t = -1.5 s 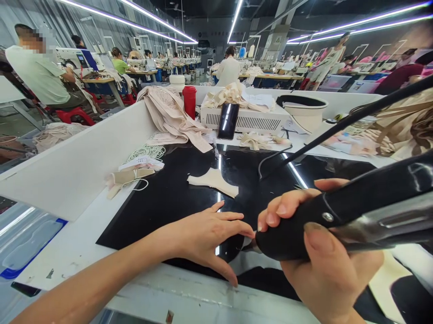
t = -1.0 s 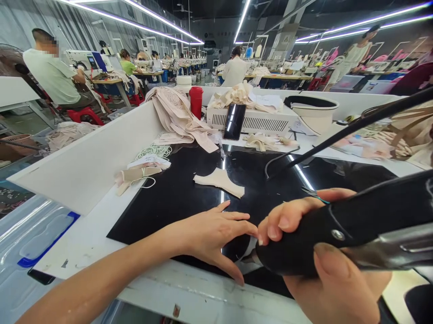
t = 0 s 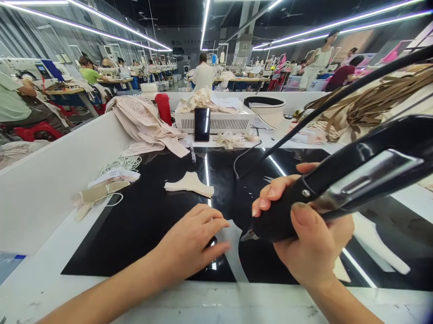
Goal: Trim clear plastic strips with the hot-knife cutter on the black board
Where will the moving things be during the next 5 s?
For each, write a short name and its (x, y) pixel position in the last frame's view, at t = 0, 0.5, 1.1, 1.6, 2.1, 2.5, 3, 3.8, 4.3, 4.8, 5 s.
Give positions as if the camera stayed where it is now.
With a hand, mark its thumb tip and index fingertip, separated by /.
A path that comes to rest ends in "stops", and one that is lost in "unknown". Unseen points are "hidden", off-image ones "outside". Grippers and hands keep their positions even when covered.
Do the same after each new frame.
translucent Y-shaped plastic piece: (231, 243) (231, 247) (231, 247) (231, 249) (232, 248) (242, 235) stops
left hand: (228, 245)/(229, 227) (243, 283)/(241, 236) (245, 285)/(241, 236) (244, 287)/(242, 235) (244, 285)/(240, 237) (236, 263)/(237, 252) (237, 270)/(241, 256) (230, 274)/(243, 255) (232, 276)/(246, 255) stops
right hand: (289, 198)/(300, 169) (287, 206)/(298, 173) (284, 213)/(294, 180) (307, 234)/(306, 193) (302, 236)/(306, 200) (309, 189)/(329, 167) (298, 212)/(307, 180) (300, 217)/(307, 184) (298, 224)/(305, 189) (302, 244)/(304, 200) (293, 240)/(298, 201)

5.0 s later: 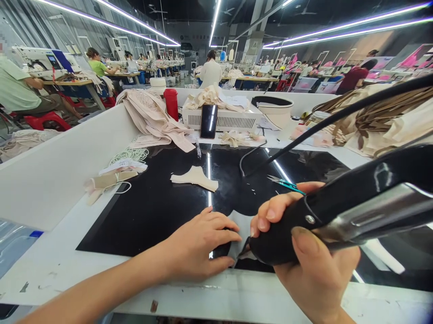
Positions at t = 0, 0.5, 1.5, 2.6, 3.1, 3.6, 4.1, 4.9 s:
black hot-knife cutter: hidden hidden (412, 173) (367, 161) stops
translucent Y-shaped plastic piece: (240, 227) (245, 230) (245, 229) (232, 232) (223, 214) (205, 186) (199, 177) (201, 181)
left hand: (231, 265)/(245, 247) (243, 274)/(249, 241) (238, 270)/(247, 239) (227, 228)/(232, 226) (218, 209)/(217, 206) (198, 179)/(196, 174) (198, 174)/(194, 174) (198, 175)/(195, 176)
right hand: (294, 224)/(301, 192) (317, 185)/(334, 165) (319, 179)/(340, 166) unknown

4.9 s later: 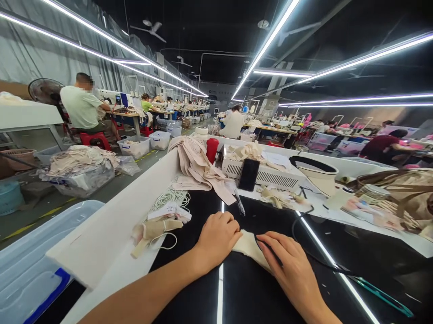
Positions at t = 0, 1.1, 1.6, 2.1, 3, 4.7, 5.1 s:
left hand: (242, 233)/(237, 232) outside outside unknown
right hand: (264, 245)/(259, 238) outside outside outside outside unknown

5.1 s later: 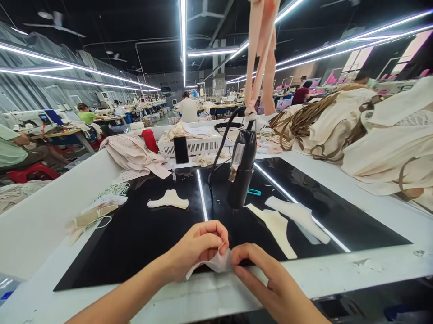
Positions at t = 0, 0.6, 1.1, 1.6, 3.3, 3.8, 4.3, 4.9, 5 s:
translucent Y-shaped plastic piece: (216, 262) (226, 249) (226, 249) (226, 249) (209, 245) (209, 245) (209, 245) (222, 247) (224, 246)
translucent Y-shaped plastic piece: hidden hidden hidden (300, 200) (216, 235) (218, 237) (209, 246) (245, 253) (246, 257)
left hand: (226, 244)/(223, 245) (212, 245)/(219, 244) (213, 245)/(220, 240) (212, 244)/(220, 243) (207, 222)/(202, 232) (205, 218)/(197, 232) (207, 235)/(206, 239) (215, 238)/(215, 241) (214, 240)/(215, 244)
right hand: (237, 264)/(230, 264) (251, 245)/(242, 244) (286, 206)/(288, 206) (295, 192)/(297, 194) unknown

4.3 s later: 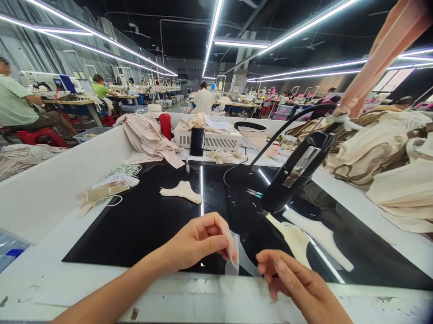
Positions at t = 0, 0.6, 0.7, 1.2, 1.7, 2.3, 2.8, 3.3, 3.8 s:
translucent Y-shaped plastic piece: (245, 259) (236, 250) (236, 249) (228, 247) (229, 257) (226, 249) (223, 249) (224, 250) (228, 249)
translucent Y-shaped plastic piece: (232, 250) (270, 266) (270, 269) (255, 268) (247, 256) (232, 255) (227, 254) (227, 253) (230, 251)
left hand: (233, 238)/(225, 240) (230, 239)/(228, 243) (226, 241)/(225, 245) (222, 235)/(217, 246) (235, 244)/(226, 253) (216, 238)/(213, 243) (212, 235)/(210, 242) (211, 237)/(209, 242) (228, 244)/(229, 246)

